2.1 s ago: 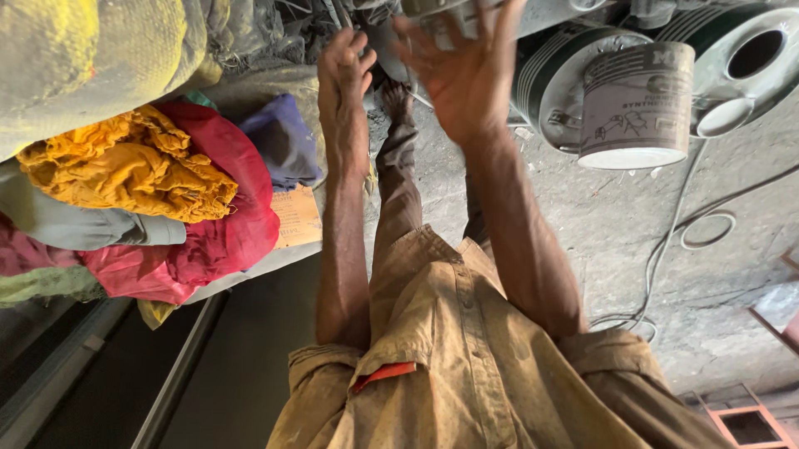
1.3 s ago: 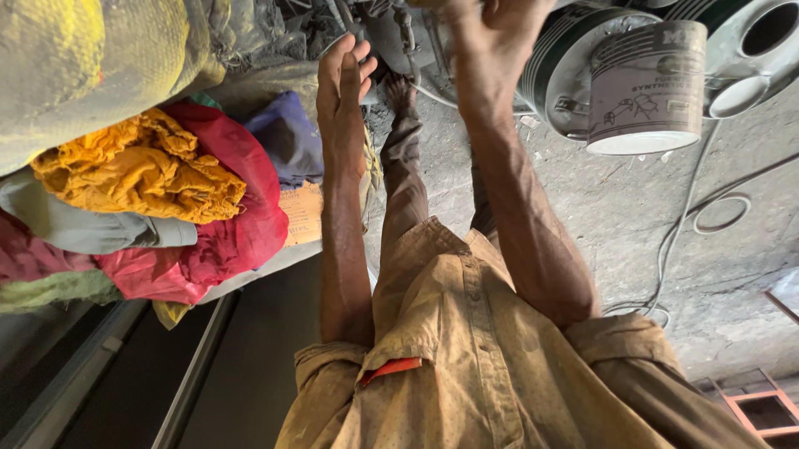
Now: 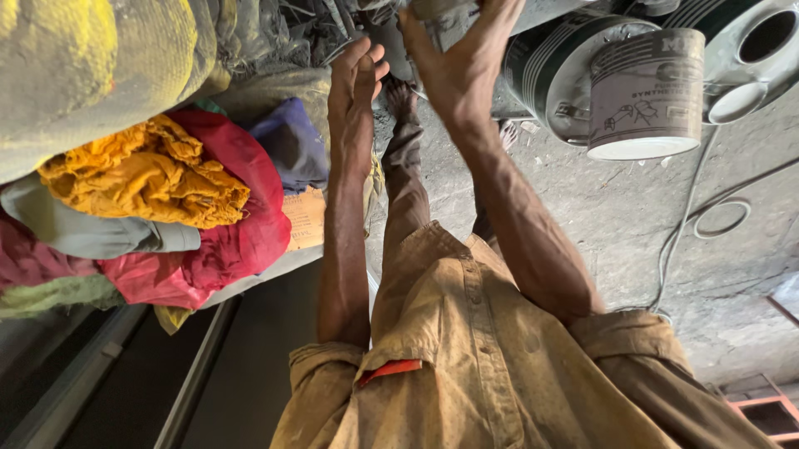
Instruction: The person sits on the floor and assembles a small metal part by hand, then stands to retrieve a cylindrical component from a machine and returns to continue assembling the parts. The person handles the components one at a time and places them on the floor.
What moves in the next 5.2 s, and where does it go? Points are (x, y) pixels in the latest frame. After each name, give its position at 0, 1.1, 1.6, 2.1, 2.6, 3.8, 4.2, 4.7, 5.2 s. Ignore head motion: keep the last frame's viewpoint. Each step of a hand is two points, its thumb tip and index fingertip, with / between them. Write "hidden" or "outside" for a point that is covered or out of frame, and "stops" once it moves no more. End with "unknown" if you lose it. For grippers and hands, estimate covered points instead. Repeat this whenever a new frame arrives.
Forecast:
round grey perforated air filter: (446, 7) outside outside (452, 3) (454, 5) (550, 202) (682, 329) outside outside
left hand: (362, 63)/(364, 41) (362, 67)/(366, 49) (368, 78)/(373, 62) (367, 85)/(371, 70) (375, 88)/(379, 74) (560, 211)/(557, 174) (696, 335)/(703, 306) outside outside
right hand: (425, 13)/outside (447, 22)/outside (464, 34)/outside (450, 26)/outside (423, 20)/outside (531, 228)/(581, 183) (676, 333)/(700, 322) outside outside

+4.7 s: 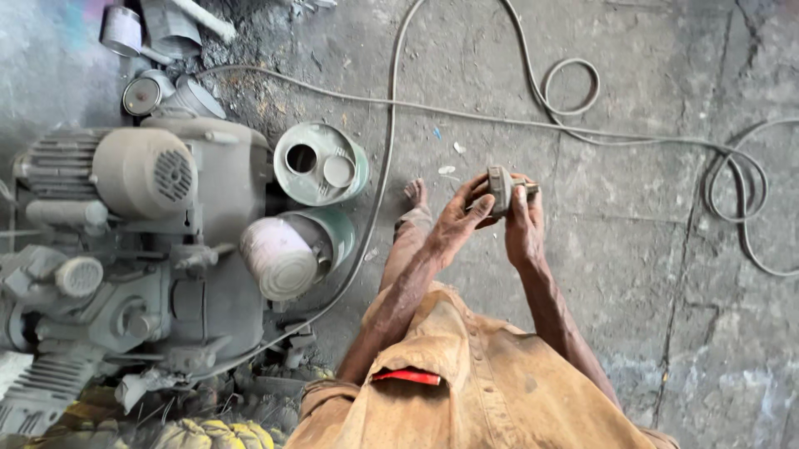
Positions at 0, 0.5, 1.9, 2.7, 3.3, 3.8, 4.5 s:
round grey perforated air filter: (504, 191) outside outside outside outside outside outside
left hand: (488, 197)/(488, 174) (554, 11)/(547, 23) outside outside outside outside outside
right hand: (523, 188)/(512, 176) outside outside outside outside outside outside

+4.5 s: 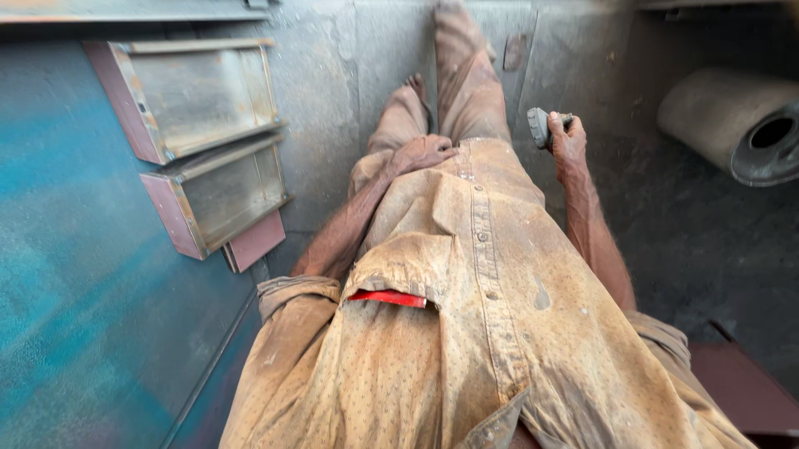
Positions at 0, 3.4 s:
left hand: (465, 153)/(456, 152) (367, 114)/(348, 108)

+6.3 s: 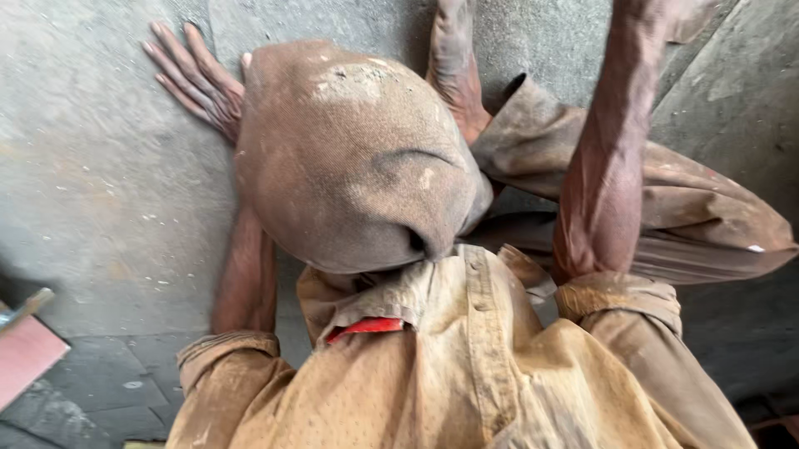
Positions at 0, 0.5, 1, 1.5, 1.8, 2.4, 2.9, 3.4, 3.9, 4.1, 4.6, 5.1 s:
round grey perforated air filter: hidden hidden outside outside (595, 51) (594, 88) (542, 38) (521, 20) outside outside hidden hidden
left hand: (294, 123)/(245, 98) (296, 116)/(240, 91) (290, 95)/(223, 67) (513, 191)/(460, 86) (590, 136)/outside (607, 159)/(648, 65) (576, 90)/(604, 17) (560, 58)/outside outside outside outside outside

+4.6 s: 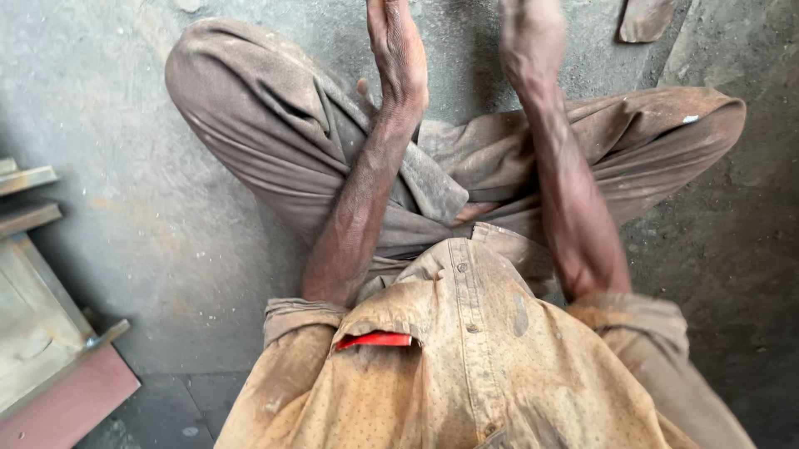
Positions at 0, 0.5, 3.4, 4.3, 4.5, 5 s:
round grey perforated air filter: hidden hidden (492, 59) (498, 45) (499, 45) (496, 39)
left hand: (388, 5)/outside (404, 3)/outside (506, 81)/(488, 44) (503, 81)/(496, 33) (507, 84)/(501, 32) (502, 73)/(492, 29)
right hand: outside/(519, 3) (496, 0)/(506, 9) (489, 66)/(505, 50) (552, 40)/(527, 45) (537, 33)/(519, 40) (535, 30)/(515, 41)

